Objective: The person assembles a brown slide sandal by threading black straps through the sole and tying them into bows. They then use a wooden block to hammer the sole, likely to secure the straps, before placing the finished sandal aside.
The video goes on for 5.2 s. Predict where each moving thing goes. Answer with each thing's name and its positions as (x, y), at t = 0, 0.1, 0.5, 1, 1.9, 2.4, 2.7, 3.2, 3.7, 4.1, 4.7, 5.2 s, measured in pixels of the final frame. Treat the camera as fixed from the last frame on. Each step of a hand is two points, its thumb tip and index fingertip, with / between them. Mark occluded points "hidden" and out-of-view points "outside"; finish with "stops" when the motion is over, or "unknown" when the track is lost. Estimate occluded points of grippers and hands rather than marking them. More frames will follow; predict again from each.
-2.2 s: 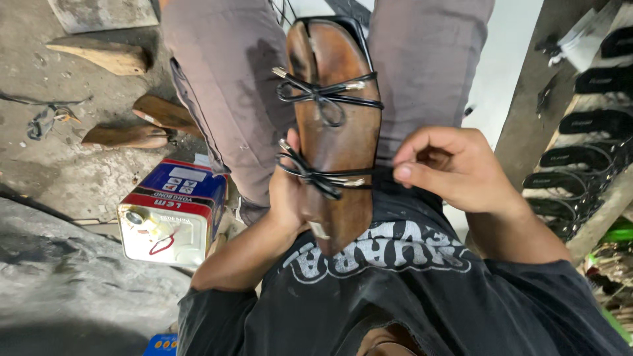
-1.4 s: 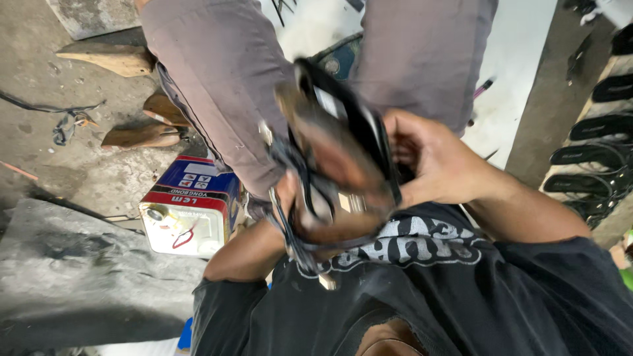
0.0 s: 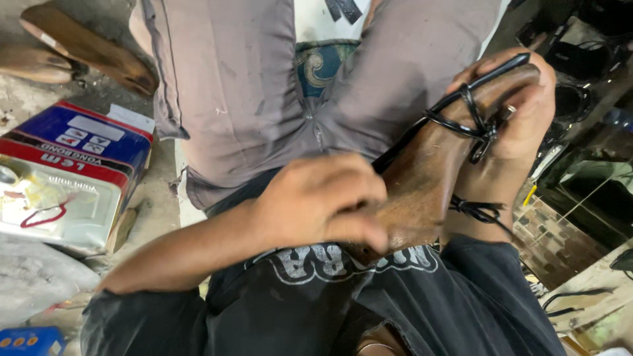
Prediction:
wooden shoe last: (435, 168) (441, 164) (401, 140) (410, 127) (419, 176) (442, 213) (440, 254) (436, 288) (446, 181) (407, 166) (433, 215) (437, 223)
black sandal with bow straps: (440, 124) (442, 125) (416, 107) (418, 105) (422, 128) (446, 169) (453, 218) (457, 254) (446, 150) (406, 135) (444, 177) (448, 187)
left hand: (382, 244)/(376, 196) (397, 276)/(400, 219) (517, 246)/(519, 244) (567, 257)/(582, 247) (338, 199)/(335, 190) (370, 207)/(372, 206) (375, 247)/(383, 196) (375, 262)/(433, 218) (405, 254)/(414, 148) (394, 208)/(377, 185) (374, 196)/(378, 191) (383, 211)/(373, 201)
right hand: (541, 99)/(488, 77) (539, 98)/(488, 78) (464, 77)/(442, 67) (449, 73)/(428, 52) (499, 95)/(469, 74) (593, 129)/(532, 111) (587, 198)/(568, 201) (569, 261)/(563, 265) (597, 86)/(532, 50) (481, 107)/(449, 83) (573, 148)/(528, 123) (580, 171)/(539, 151)

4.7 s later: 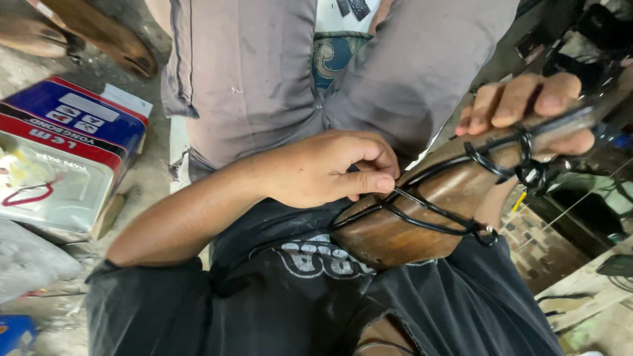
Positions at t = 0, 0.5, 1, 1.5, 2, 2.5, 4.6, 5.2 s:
wooden shoe last: (440, 208) (444, 216) (444, 217) (446, 210) (447, 227) (445, 276) hidden outside
black sandal with bow straps: (455, 168) (461, 177) (459, 174) (462, 165) (464, 187) (480, 242) hidden outside
left hand: (386, 185)/(386, 182) (395, 200)/(381, 192) (399, 190)/(389, 179) (398, 194)/(389, 184) (402, 205)/(391, 199) (409, 246)/(445, 202) outside outside
right hand: (580, 142)/(541, 115) (588, 164)/(553, 143) (590, 157)/(552, 138) (589, 139)/(545, 115) (594, 182)/(557, 162) (606, 255)/(592, 232) unknown

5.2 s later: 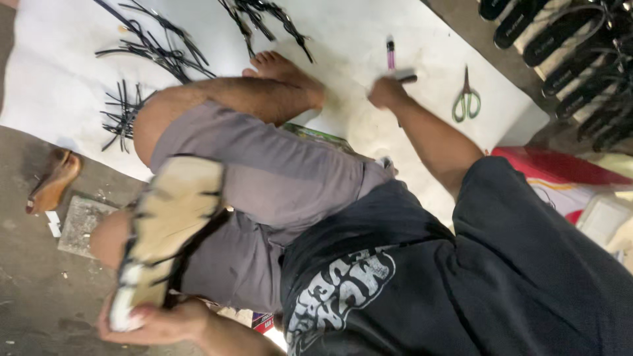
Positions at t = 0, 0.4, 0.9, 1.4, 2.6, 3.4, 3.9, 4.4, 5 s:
wooden shoe last: (193, 242) (170, 284) (206, 204) (185, 238) (191, 230) (198, 215) (198, 205) (197, 198) (190, 197)
black sandal with bow straps: (166, 237) (129, 267) (187, 188) (160, 234) (167, 223) (174, 208) (170, 198) (171, 188) (160, 188)
hammer: (402, 84) (353, 121) (304, 69) (221, 197) (300, 233) (207, 149) (304, 112) (267, 143) (334, 164)
left hand: (124, 312)/(111, 290) (140, 264)/(111, 263) (142, 236)/(127, 234) (125, 262)/(117, 258) (131, 258)/(124, 250) (134, 242)/(121, 244) (128, 242)/(117, 243) (130, 233)/(120, 235) (122, 241)/(113, 240)
right hand: (368, 90)/(377, 86) (345, 134)/(352, 100) (325, 114)/(316, 80) (264, 222)/(242, 209) (250, 244)/(233, 236) (257, 175)/(227, 134) (295, 177)/(278, 159) (304, 166)/(287, 146) (299, 196)/(283, 185)

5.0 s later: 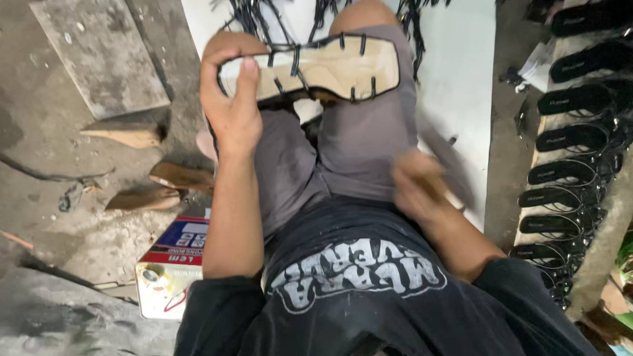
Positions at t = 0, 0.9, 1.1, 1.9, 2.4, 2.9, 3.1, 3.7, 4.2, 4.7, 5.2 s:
wooden shoe last: (316, 99) (293, 115) (288, 118) (282, 121) (288, 140) (253, 109) (251, 110) (278, 106) (293, 111) (282, 115) (271, 101)
black sandal with bow straps: (311, 72) (308, 122) (310, 110) (301, 126) (290, 124) (268, 127) (269, 126) (292, 123) (305, 128) (293, 129) (259, 88)
flat black shank strip: hidden (332, 118) (332, 118) (340, 124) (451, 79) (302, 127) (292, 126) (302, 127) (302, 133) (308, 120) hidden
left hand: (250, 71)/(237, 64) (276, 146)/(265, 139) (269, 138)/(259, 133) (255, 149)/(249, 140) (248, 117)/(236, 105) (241, 120)/(239, 106) (258, 122)/(240, 107) (268, 121)/(243, 107) (279, 140)/(243, 103) (301, 150)/(303, 95) (240, 109)/(284, 82)
right hand: (386, 174)/(388, 156) (363, 130)/(364, 117) (354, 127)/(354, 116) (357, 109)/(357, 105) (461, 77)/(447, 71) (306, 127)/(299, 115) (290, 129)/(283, 117) (313, 127)/(312, 91) (337, 134)/(335, 102) (333, 134)/(331, 90) (304, 179)/(315, 125)

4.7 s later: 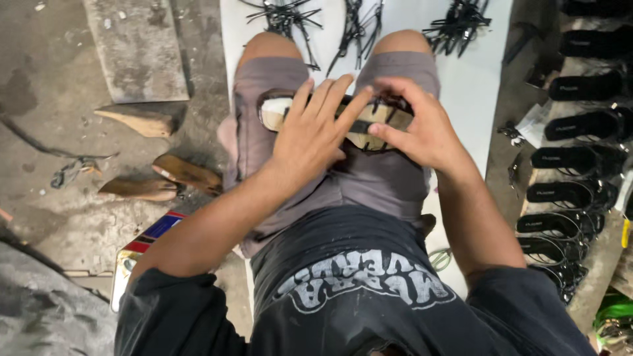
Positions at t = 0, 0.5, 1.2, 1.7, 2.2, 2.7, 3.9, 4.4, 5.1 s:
wooden shoe last: (331, 101) (327, 81) (349, 187) (363, 193) (363, 193) (363, 193) (363, 193) (371, 120) (371, 143)
black sandal with bow straps: (338, 119) (316, 65) (309, 64) (365, 87) (455, 58) outside hidden hidden hidden
black sandal sole: hidden hidden hidden hidden hidden hidden hidden (267, 62) (357, 77)
left hand: (340, 144)/(363, 83) (294, 81)/(340, 67) (241, 50)/(339, 45) (289, 27)/(403, 37) (327, 39)/(345, 25) (329, 37)/(328, 28) (469, 101)/(474, 24) (225, 62)/(295, 44) (331, 102)/(394, 122)
right hand: (378, 134)/(387, 86) (339, 174)/(365, 118) (379, 213)/(374, 162) (370, 172)/(355, 154) (425, 157)/(423, 127) outside (465, 207)/(510, 185) (384, 156)/(399, 115) (431, 84)/(426, 62)

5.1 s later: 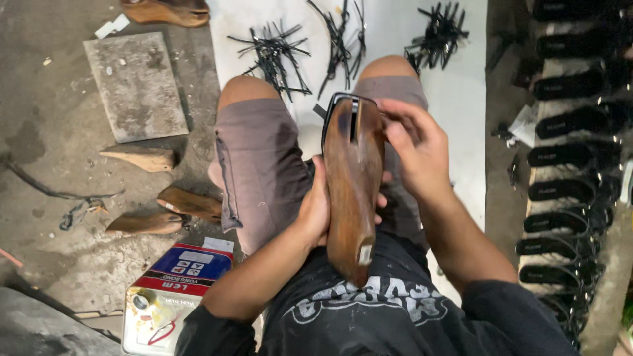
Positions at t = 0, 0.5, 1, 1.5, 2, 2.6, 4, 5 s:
wooden shoe last: (352, 188) (356, 204) (327, 193) (326, 189) (327, 198) (332, 196) (345, 210) (338, 206)
black sandal sole: (329, 133) (354, 132) (334, 130) (331, 124) (326, 135) (318, 128) (330, 137) (329, 127)
black bow strap: hidden hidden hidden hidden hidden (420, 105) hidden (354, 183)
left hand: (311, 157)/(371, 162) (346, 179)/(337, 152) (316, 155)/(309, 141) (315, 151)/(307, 140) (316, 165)/(311, 153) (318, 165)/(313, 148) (341, 178)/(344, 172) (325, 180)/(333, 169)
right hand: (390, 132)/(384, 113) (375, 143)/(382, 127) (412, 118)/(411, 119) (400, 90)/(415, 89) (408, 83)/(415, 80) (407, 103)/(417, 91) (390, 118)/(391, 113) (383, 187)/(377, 182)

